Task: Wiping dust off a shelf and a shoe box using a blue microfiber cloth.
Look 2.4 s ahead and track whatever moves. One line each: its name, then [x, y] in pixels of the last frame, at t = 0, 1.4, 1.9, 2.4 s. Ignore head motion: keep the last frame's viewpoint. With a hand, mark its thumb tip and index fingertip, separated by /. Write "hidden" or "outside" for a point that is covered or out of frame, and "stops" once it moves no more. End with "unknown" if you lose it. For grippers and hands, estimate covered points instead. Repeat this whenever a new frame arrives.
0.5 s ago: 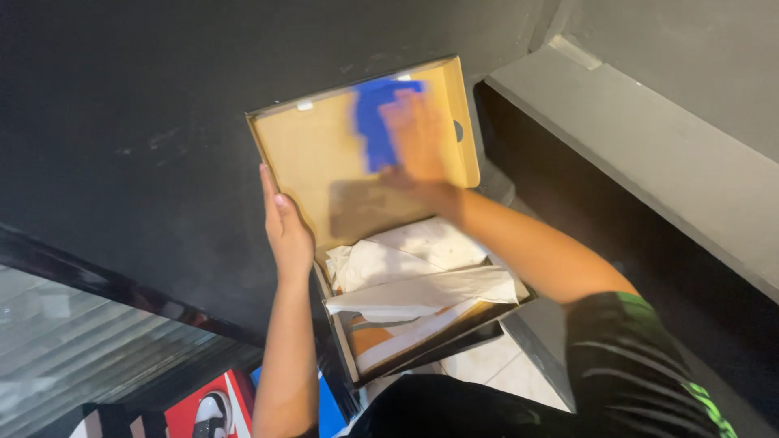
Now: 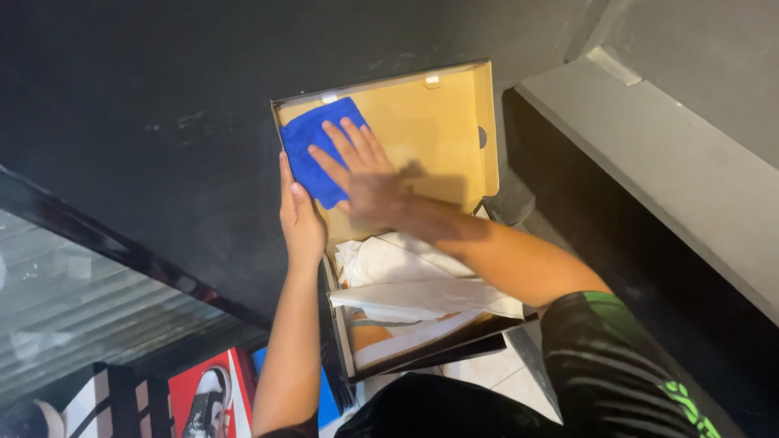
blue microfiber cloth: [326, 151] [612, 188] [628, 192] [695, 217]
orange and grey sneaker with white sole: [411, 337] [553, 375] [655, 391] hidden
left hand: [290, 184]/[280, 154] [640, 383]/[620, 345] [711, 433]/[662, 363] unknown
right hand: [336, 196]/[309, 148] [646, 187]/[617, 158] [658, 190]/[633, 151] [749, 232]/[707, 188]

